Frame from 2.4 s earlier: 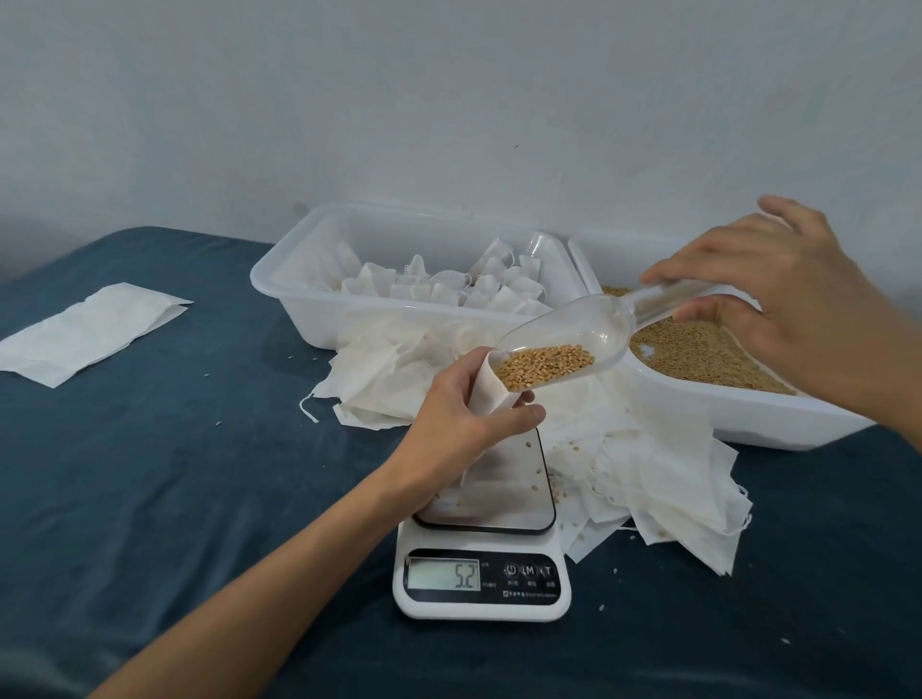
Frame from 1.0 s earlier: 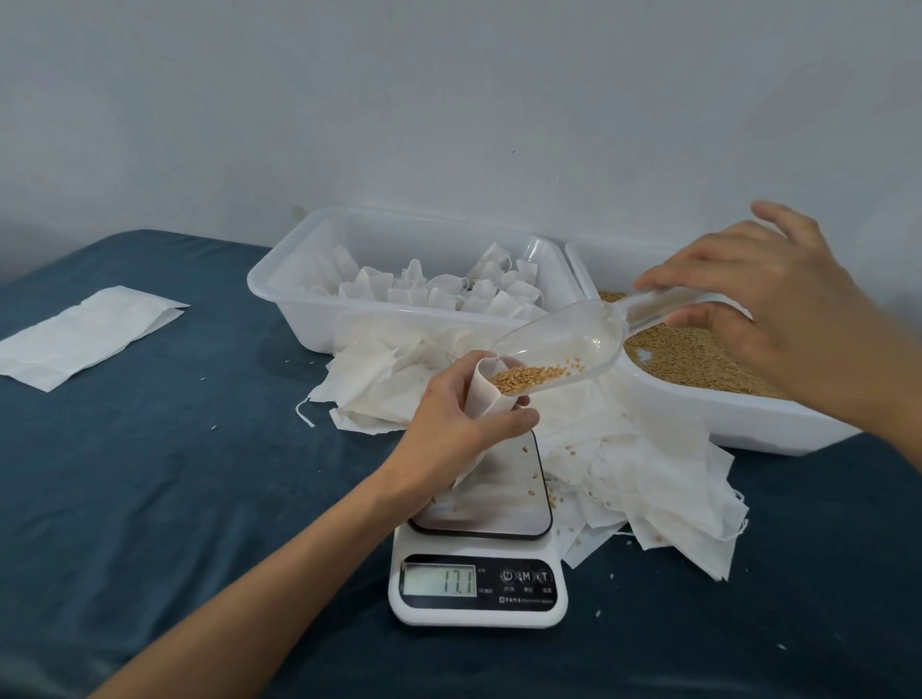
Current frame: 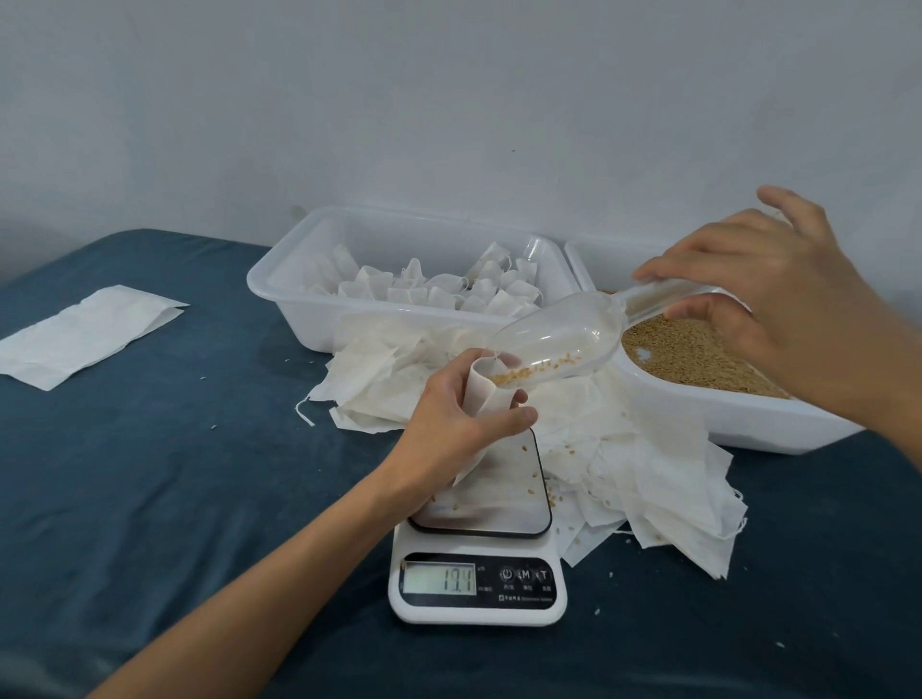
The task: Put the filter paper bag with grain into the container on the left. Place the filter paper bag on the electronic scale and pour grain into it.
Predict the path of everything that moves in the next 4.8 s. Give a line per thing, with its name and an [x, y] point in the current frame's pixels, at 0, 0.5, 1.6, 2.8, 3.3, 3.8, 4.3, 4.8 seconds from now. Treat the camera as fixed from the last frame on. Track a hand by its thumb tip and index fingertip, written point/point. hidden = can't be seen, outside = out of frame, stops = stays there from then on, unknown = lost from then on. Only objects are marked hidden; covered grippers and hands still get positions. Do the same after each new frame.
clear plastic scoop: [579, 331] [572, 325] [665, 344] [655, 356] stops
white filter paper bag: [483, 402] [483, 400] [481, 414] [355, 287] [385, 275] [406, 255] stops
left hand: [534, 413]/[520, 371] [531, 408]/[516, 364] [494, 380]/[516, 396] [363, 263]/[366, 265] [386, 264]/[384, 275] [539, 365]/[530, 347] [502, 351]/[507, 346] [471, 332]/[484, 320]
right hand: [684, 299]/[648, 274] [674, 283]/[647, 257] [704, 370]/[714, 363] [570, 359]/[554, 392] [581, 352]/[561, 384] [590, 349]/[563, 375] [582, 352]/[559, 373] [572, 358]/[557, 371]

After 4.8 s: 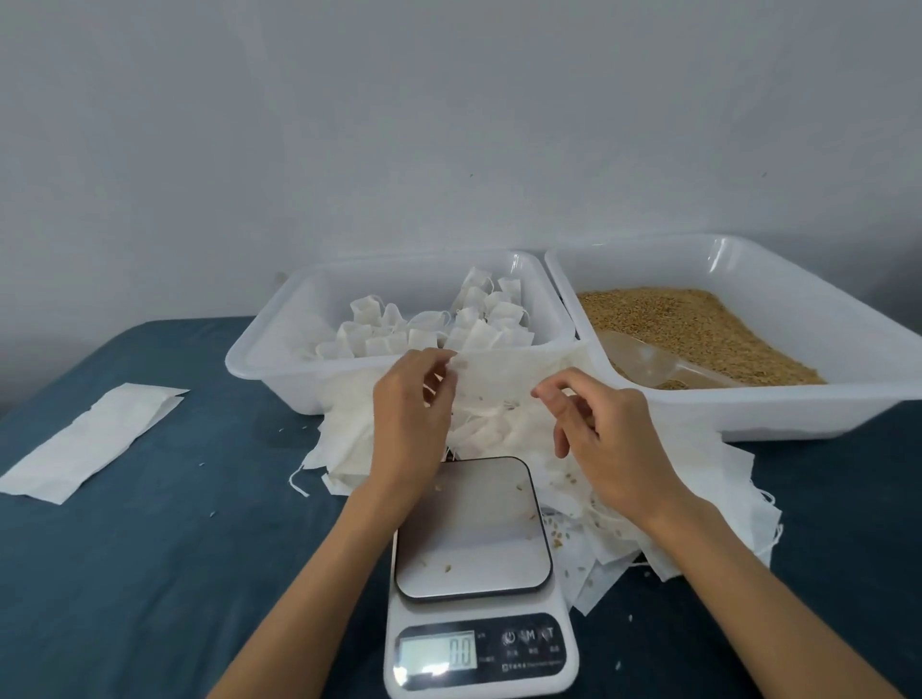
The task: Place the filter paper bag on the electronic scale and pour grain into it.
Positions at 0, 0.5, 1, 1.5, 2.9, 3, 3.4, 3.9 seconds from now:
white filter paper bag: [497, 378] [507, 379] [525, 416] [531, 417] [519, 379] [516, 380] [512, 379] [521, 381]
left hand: [445, 374]/[455, 360] [495, 380]/[474, 405] [523, 414]/[533, 415] [524, 404]/[532, 391] [465, 369]/[478, 380] [462, 369]/[476, 381] [460, 370]/[469, 343] [478, 365]/[472, 343]
right hand: [544, 387]/[536, 401] [527, 399]/[537, 384] [520, 400]/[542, 395] [540, 377]/[515, 401] [564, 367]/[581, 422] [555, 370]/[564, 408] [538, 385]/[550, 413] [569, 366]/[563, 389]

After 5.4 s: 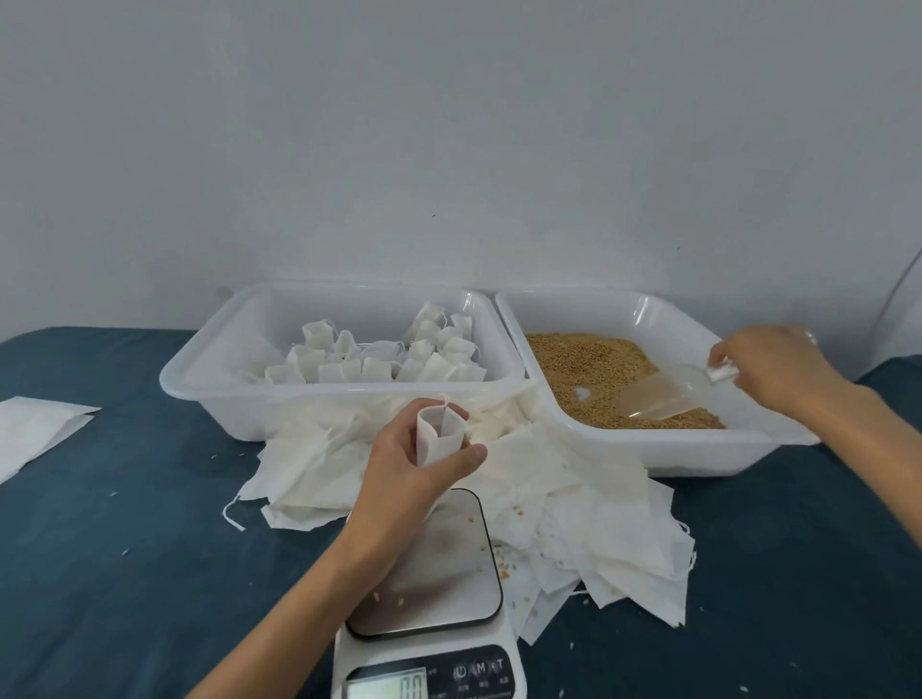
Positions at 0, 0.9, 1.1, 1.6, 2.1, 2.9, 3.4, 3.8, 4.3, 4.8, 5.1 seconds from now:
clear plastic scoop: [667, 393] [639, 400] [631, 392] [541, 395] [521, 399] [517, 400] [517, 399] [515, 400] stops
white filter paper bag: [439, 440] [442, 443] [443, 446] [448, 450] [448, 458] stops
left hand: [484, 451]/[467, 430] [485, 455]/[467, 431] [489, 460]/[470, 432] [495, 466]/[471, 444] [496, 469]/[482, 438] [495, 462]/[475, 436] [498, 464]/[469, 423] stops
right hand: [753, 366]/[714, 362] [697, 412]/[689, 400] [688, 408]/[679, 398] [604, 385]/[583, 371] [593, 372]/[566, 358] [601, 361]/[569, 344] [596, 365]/[567, 346] stops

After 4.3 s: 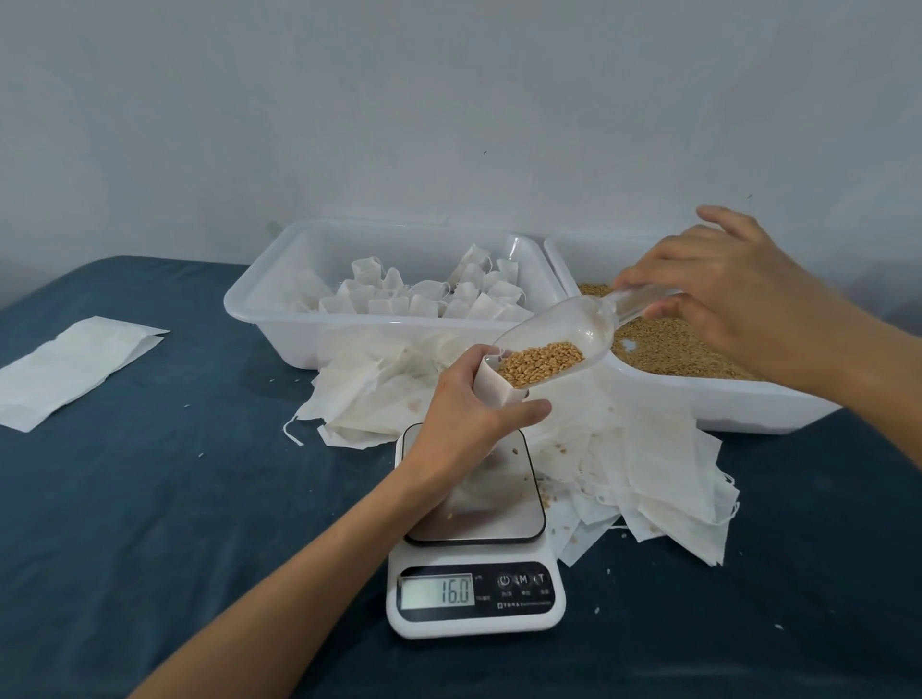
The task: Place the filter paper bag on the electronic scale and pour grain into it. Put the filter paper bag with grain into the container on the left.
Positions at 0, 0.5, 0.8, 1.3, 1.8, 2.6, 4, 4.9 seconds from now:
clear plastic scoop: [571, 337] [566, 337] [564, 336] [566, 337] [564, 334] [564, 334] [655, 356] [658, 357]
white filter paper bag: [496, 388] [493, 389] [493, 387] [493, 388] [491, 386] [489, 386] [486, 397] [397, 292]
left hand: [550, 407]/[519, 360] [551, 405]/[516, 356] [549, 403]/[517, 354] [550, 403]/[518, 354] [548, 400]/[516, 353] [542, 401]/[515, 358] [506, 377]/[514, 375] [400, 264]/[401, 278]
right hand: [660, 304]/[626, 285] [656, 303]/[625, 285] [655, 302]/[625, 283] [657, 302]/[626, 284] [653, 298]/[625, 279] [653, 299]/[625, 280] [702, 360]/[715, 347] [561, 362]/[552, 381]

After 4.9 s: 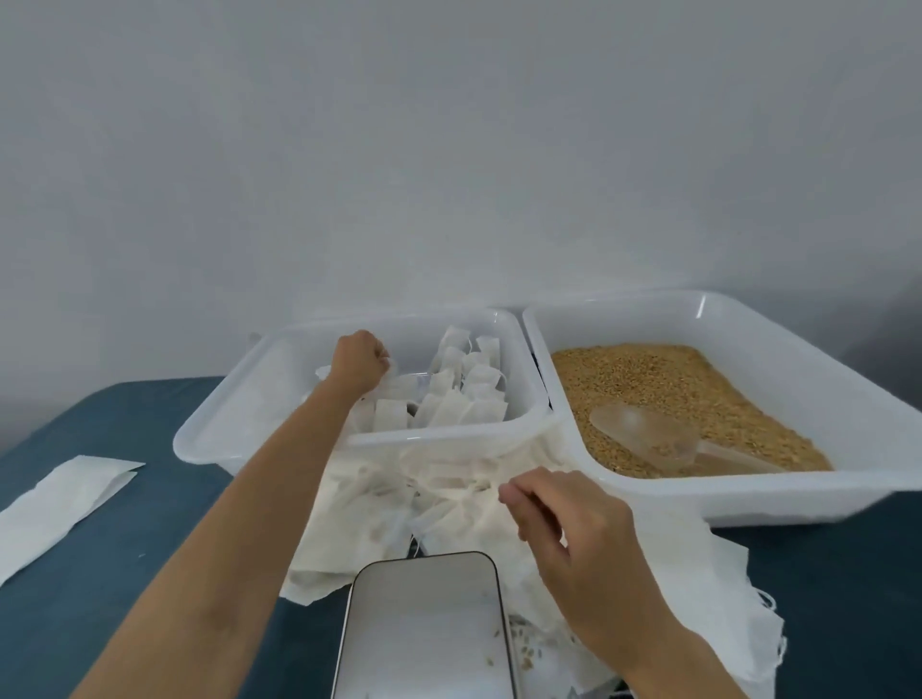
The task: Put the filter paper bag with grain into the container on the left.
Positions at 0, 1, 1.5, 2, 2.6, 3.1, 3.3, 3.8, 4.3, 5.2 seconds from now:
white filter paper bag: [369, 392] [328, 378] stops
white filter paper bag: hidden [535, 471] [500, 495] [498, 497] [479, 488] [511, 514] [511, 520] [503, 523] [472, 468] [485, 472]
left hand: [372, 361]/[373, 376] [514, 480]/[515, 481] [458, 469]/[469, 477] [503, 500]/[519, 481] [444, 487]/[422, 447] [516, 542]/[503, 522] [501, 528]/[503, 520] [496, 517]/[492, 524] [495, 511]/[489, 519] [443, 477]/[455, 484]
right hand: [510, 488]/[508, 507] [627, 436]/[585, 458] [529, 476]/[529, 468] [513, 495]/[524, 460] [511, 502]/[530, 521] [497, 533]/[511, 520] [508, 518]/[526, 516] [508, 516]/[544, 524] [490, 502]/[481, 516] [533, 479]/[535, 494]

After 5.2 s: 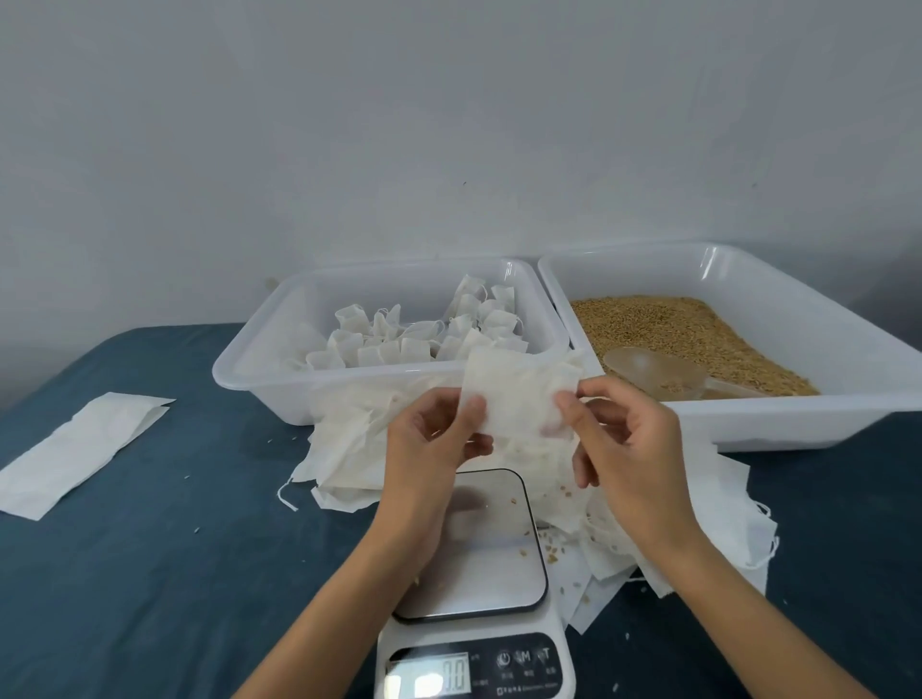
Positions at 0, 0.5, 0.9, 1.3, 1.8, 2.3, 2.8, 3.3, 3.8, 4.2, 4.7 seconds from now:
clear plastic scoop: [667, 373] [667, 373] [667, 373] [667, 373] [667, 373] [667, 373] [667, 373] [672, 362] [723, 364] [683, 368] [677, 346]
white filter paper bag: [519, 392] [519, 405] [524, 414] [527, 404] [515, 403] [491, 434] [467, 482] [468, 481] [462, 480] stops
left hand: [479, 398]/[488, 405] [480, 400]/[471, 373] [480, 402]/[500, 382] [478, 398]/[498, 392] [496, 398]/[480, 356] [532, 446]/[518, 403] [522, 487]/[504, 451] [521, 482]/[500, 450] [515, 479]/[494, 449] stops
right hand: [566, 395]/[566, 409] [557, 396]/[561, 430] [568, 395]/[570, 433] [571, 392]/[577, 439] [558, 399]/[543, 397] [665, 317]/[656, 314] [682, 395]/[678, 390] [709, 389]/[703, 356] [782, 337]/[734, 331] [743, 371]/[706, 356] [727, 368]/[708, 346]

